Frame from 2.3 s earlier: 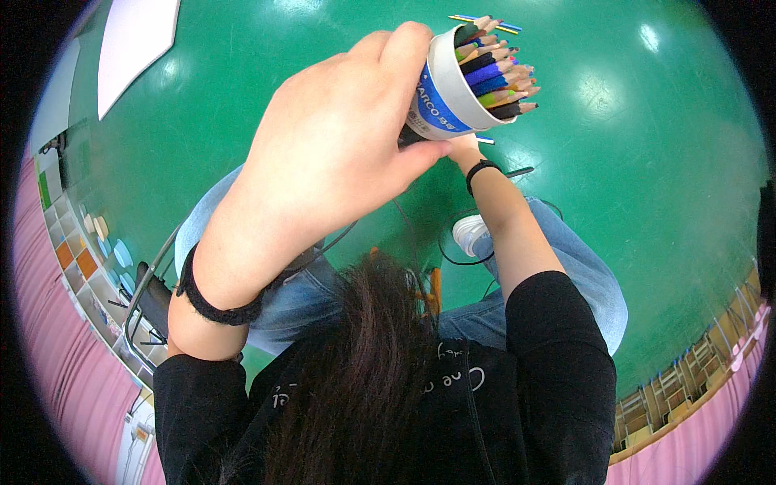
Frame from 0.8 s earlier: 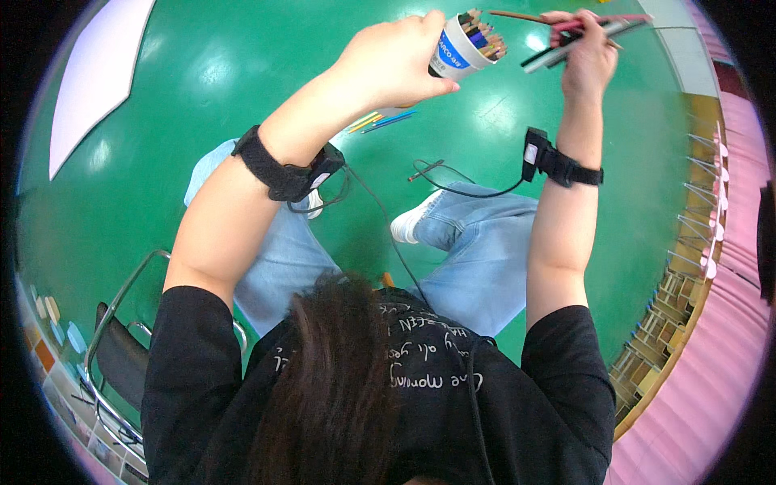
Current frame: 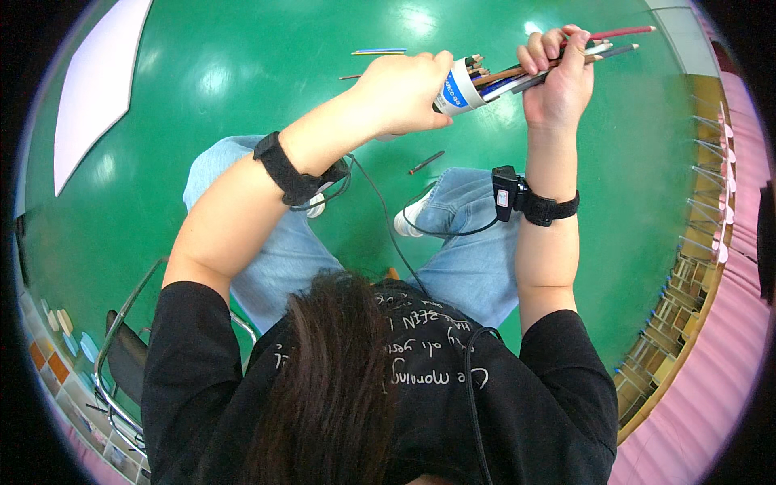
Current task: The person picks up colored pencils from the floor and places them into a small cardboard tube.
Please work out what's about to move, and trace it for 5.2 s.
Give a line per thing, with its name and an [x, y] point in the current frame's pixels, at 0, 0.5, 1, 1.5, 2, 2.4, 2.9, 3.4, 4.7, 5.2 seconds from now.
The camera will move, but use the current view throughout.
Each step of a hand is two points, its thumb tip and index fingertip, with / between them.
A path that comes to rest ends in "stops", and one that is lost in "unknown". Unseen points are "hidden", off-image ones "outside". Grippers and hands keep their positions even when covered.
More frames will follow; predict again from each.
white and blue cardboard pencil tube: [451, 91] [464, 89] [466, 70] [461, 66] [451, 57] [445, 57] [363, 9] [319, 33] [344, 41] [342, 43]
bunch of red, gray, brown and white pencils: [565, 59] [545, 48] [530, 42] [497, 46] hidden hidden hidden hidden hidden hidden
left hand: [443, 116]/[436, 73] [457, 116]/[447, 72] [460, 100]/[443, 56] [457, 97]/[440, 54] [449, 87]/[429, 45] [439, 87]/[423, 45] [367, 20]/outside [318, 63]/[300, 19] [336, 71]/[326, 22] [343, 70]/[334, 20]
right hand: [590, 36]/[562, 30] [547, 23]/[526, 29] [498, 32]/[486, 34] [476, 37]/[476, 28] [512, 41]/[472, 12] [501, 50]/[469, 27] [445, 37]/[445, 36] [396, 118]/[391, 108] [377, 126]/[374, 121] [385, 136]/[385, 133]

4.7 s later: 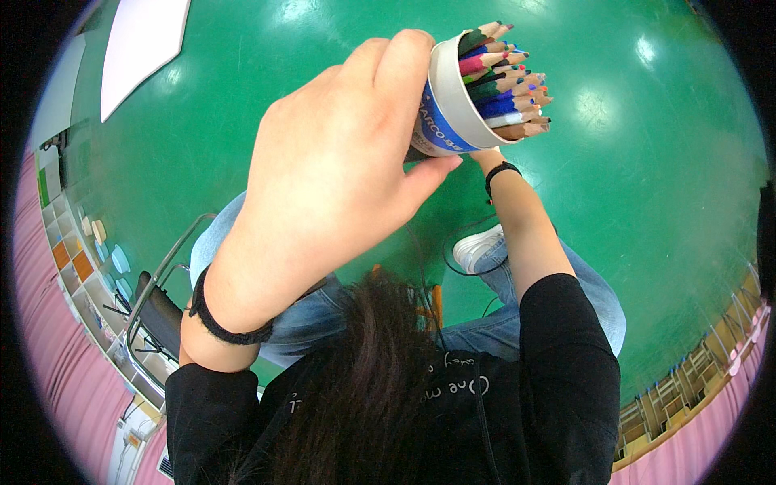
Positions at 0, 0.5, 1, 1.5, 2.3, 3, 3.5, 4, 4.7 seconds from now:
white and blue cardboard pencil tube: [449, 107] [444, 107] [499, 108] [579, 209] [593, 220] [611, 211] [525, 79] [279, 72] [310, 82]
left hand: [423, 157]/[421, 57] [436, 156]/[436, 56] [493, 154]/[495, 64] [544, 235]/[570, 170] [560, 241]/[589, 186] [579, 238]/[604, 172] [539, 125]/[489, 10] [308, 103]/[253, 31] [324, 107]/[286, 20]
right hand: [465, 132]/[463, 125] [471, 143]/[471, 139] [621, 52]/[611, 42] [739, 304]/[752, 255] [713, 280]/[721, 229] [692, 258]/[722, 207] [655, 138]/[653, 106] [465, 121]/[459, 116] [426, 124]/[423, 119]

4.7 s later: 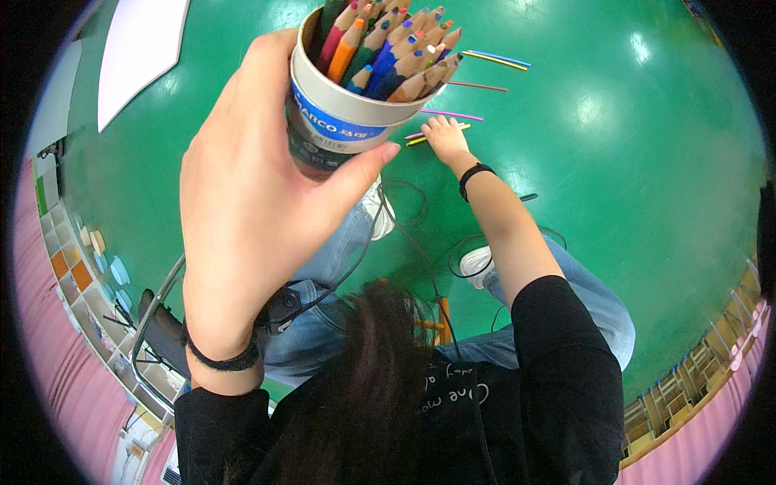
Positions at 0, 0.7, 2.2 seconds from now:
white and blue cardboard pencil tube: [347, 112] [371, 115] [576, 142]
bunch of yellow, pink and purple pencils: [439, 129] [465, 123] [736, 207]
left hand: [360, 139]/[320, 38] [378, 146]/[350, 37] [558, 176]/[564, 106]
right hand: [432, 137]/[429, 132] [442, 134]/[440, 128] [733, 172]/[725, 160]

